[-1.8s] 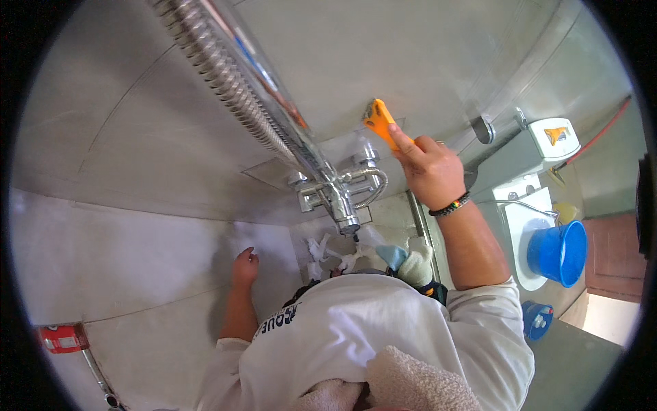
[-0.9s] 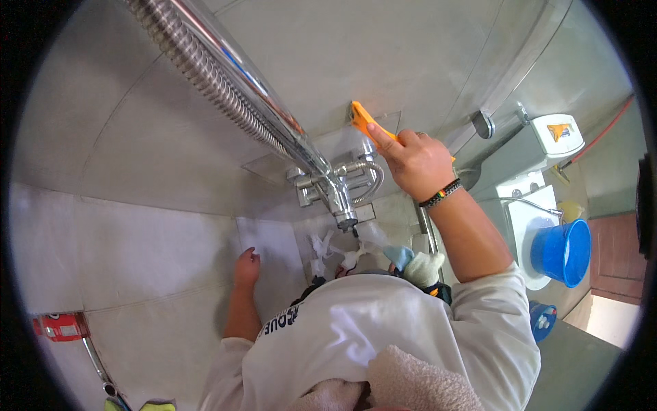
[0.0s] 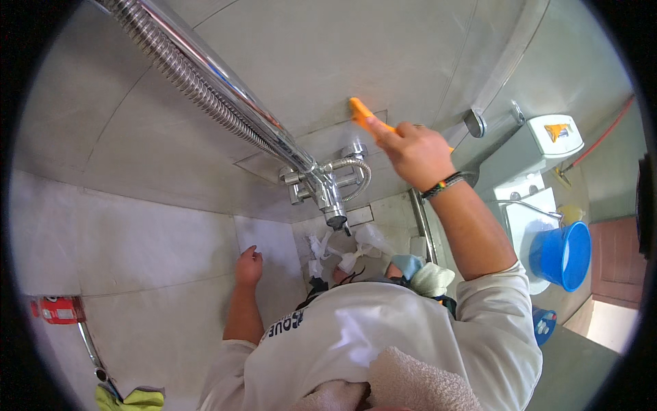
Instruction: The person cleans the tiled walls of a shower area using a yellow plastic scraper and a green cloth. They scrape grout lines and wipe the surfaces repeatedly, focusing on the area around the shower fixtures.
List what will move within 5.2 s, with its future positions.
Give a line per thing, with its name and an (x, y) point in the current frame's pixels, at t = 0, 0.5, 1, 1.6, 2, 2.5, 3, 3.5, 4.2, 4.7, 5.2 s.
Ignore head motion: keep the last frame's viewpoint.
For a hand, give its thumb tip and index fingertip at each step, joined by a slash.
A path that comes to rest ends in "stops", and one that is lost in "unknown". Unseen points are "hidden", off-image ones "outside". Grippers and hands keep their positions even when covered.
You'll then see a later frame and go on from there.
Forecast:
yellow plastic scraper: (376, 121) (315, 137) (417, 138) (426, 226) (393, 270) (344, 303) (341, 304) (377, 260) (370, 130) (381, 122) (389, 123)
left hand: (259, 254)/(253, 247) (260, 264)/(255, 257) (289, 253)/(285, 242) (403, 206)/(405, 178) (376, 243)/(380, 240) (312, 291)/(314, 288) (313, 293)/(312, 288) (302, 267)/(303, 264) (136, 99)/(116, 84) (146, 93)/(120, 76) (143, 93)/(118, 77)
right hand: (386, 142)/(368, 120) (331, 155)/(309, 137) (414, 163)/(425, 124) (432, 239)/(436, 206) (411, 280)/(402, 257) (366, 313)/(346, 296) (363, 317)/(340, 303) (387, 282)/(397, 250) (367, 128)/(365, 126) (366, 117)/(370, 114) (379, 113)/(385, 110)

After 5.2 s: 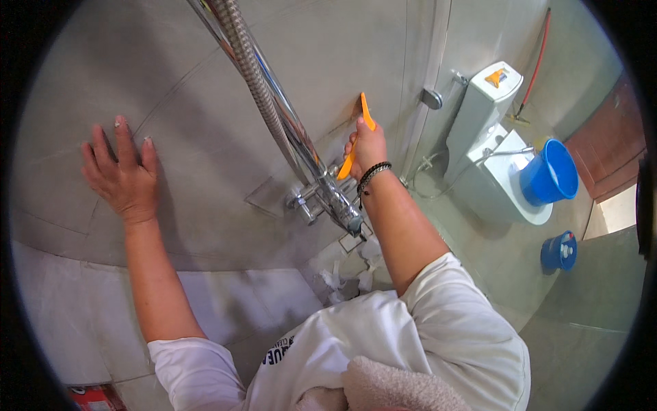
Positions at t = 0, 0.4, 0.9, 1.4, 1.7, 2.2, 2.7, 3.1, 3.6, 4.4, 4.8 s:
yellow plastic scraper: (368, 123) (342, 144) (343, 147) (360, 132) (361, 130) (393, 118) (395, 121) (381, 134) (381, 145) (393, 134) (390, 121)
left hand: (146, 137)/(123, 115) (146, 139)/(124, 116) (144, 139)/(123, 117) (144, 139)/(123, 116) (143, 139)/(121, 118) (137, 141)/(114, 120) (135, 146)/(110, 123) (129, 153)/(104, 132) stops
right hand: (358, 117)/(359, 115) (331, 143)/(336, 140) (337, 141)/(338, 144) (349, 127)/(351, 129) (351, 126)/(351, 133) (387, 113)/(387, 117) (389, 117)/(389, 119) (381, 127)/(382, 128) (382, 136)/(383, 138) (387, 132)/(391, 132) (384, 122)/(397, 116)

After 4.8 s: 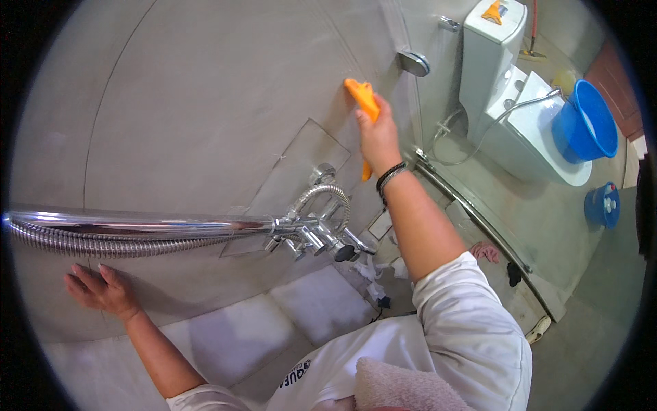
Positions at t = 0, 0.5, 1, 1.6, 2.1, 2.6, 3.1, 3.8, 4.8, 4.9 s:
yellow plastic scraper: (368, 106) (372, 68) (368, 147) (358, 141) (357, 135) (359, 141) (346, 121) (361, 142) (354, 127) (362, 138)
right hand: (357, 112)/(376, 96) (365, 77)/(381, 52) (367, 163)/(363, 146) (359, 158)/(353, 142) (359, 155)/(351, 138) (358, 156)/(350, 140) (353, 150)/(346, 132) (359, 153)/(352, 136) stops

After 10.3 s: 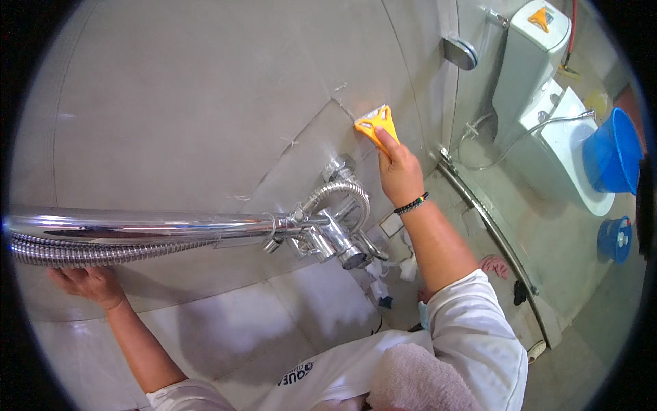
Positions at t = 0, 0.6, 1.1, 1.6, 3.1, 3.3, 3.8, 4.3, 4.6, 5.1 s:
yellow plastic scraper: (381, 129) (386, 135) (383, 128) (381, 128) (380, 123) (373, 117) (403, 176) (394, 152) (397, 148) (396, 143)
left hand: (86, 260)/(57, 245) (90, 255)/(61, 244) (86, 260)/(58, 249) (84, 259)/(55, 247) (84, 254)/(55, 253) (84, 254)/(55, 253) (82, 256)/(54, 250) (86, 250)/(70, 246) (94, 245)/(67, 248) (92, 246)/(67, 247)
right hand: (379, 150)/(377, 131) (379, 150)/(377, 130) (379, 148)/(377, 128) (380, 149)/(377, 130) (376, 141)/(372, 121) (372, 139)/(368, 119) (405, 183)/(401, 168) (392, 169)/(396, 151) (394, 166)/(396, 148) (388, 160)/(392, 141)

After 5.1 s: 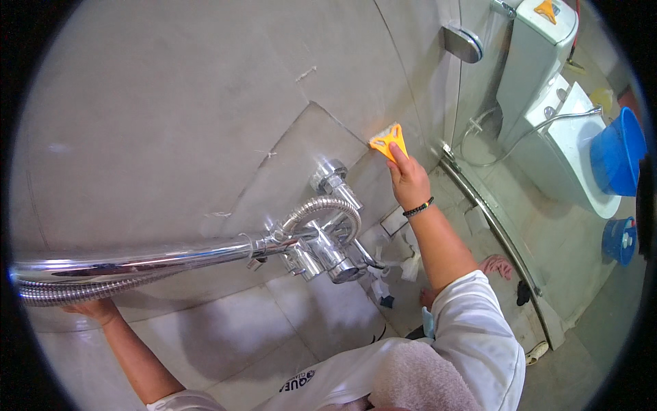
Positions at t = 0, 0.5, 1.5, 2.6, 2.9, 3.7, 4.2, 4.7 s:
yellow plastic scraper: (392, 146) (389, 151) (387, 150) (384, 147) (372, 132) (377, 130) (374, 138) (359, 121)
left hand: (84, 263)/(60, 268) (81, 265)/(59, 268) (78, 266)/(59, 269) (79, 271)/(59, 265) (76, 268)/(58, 262) (77, 278)/(54, 264) (75, 279)/(52, 263) (67, 277)/(42, 265)
right hand: (384, 164)/(388, 144) (383, 167)/(386, 148) (383, 170)/(385, 150) (383, 166)/(384, 146) (372, 159)/(376, 138) (376, 160)/(379, 140) (370, 160)/(372, 141) (364, 150)/(367, 128)

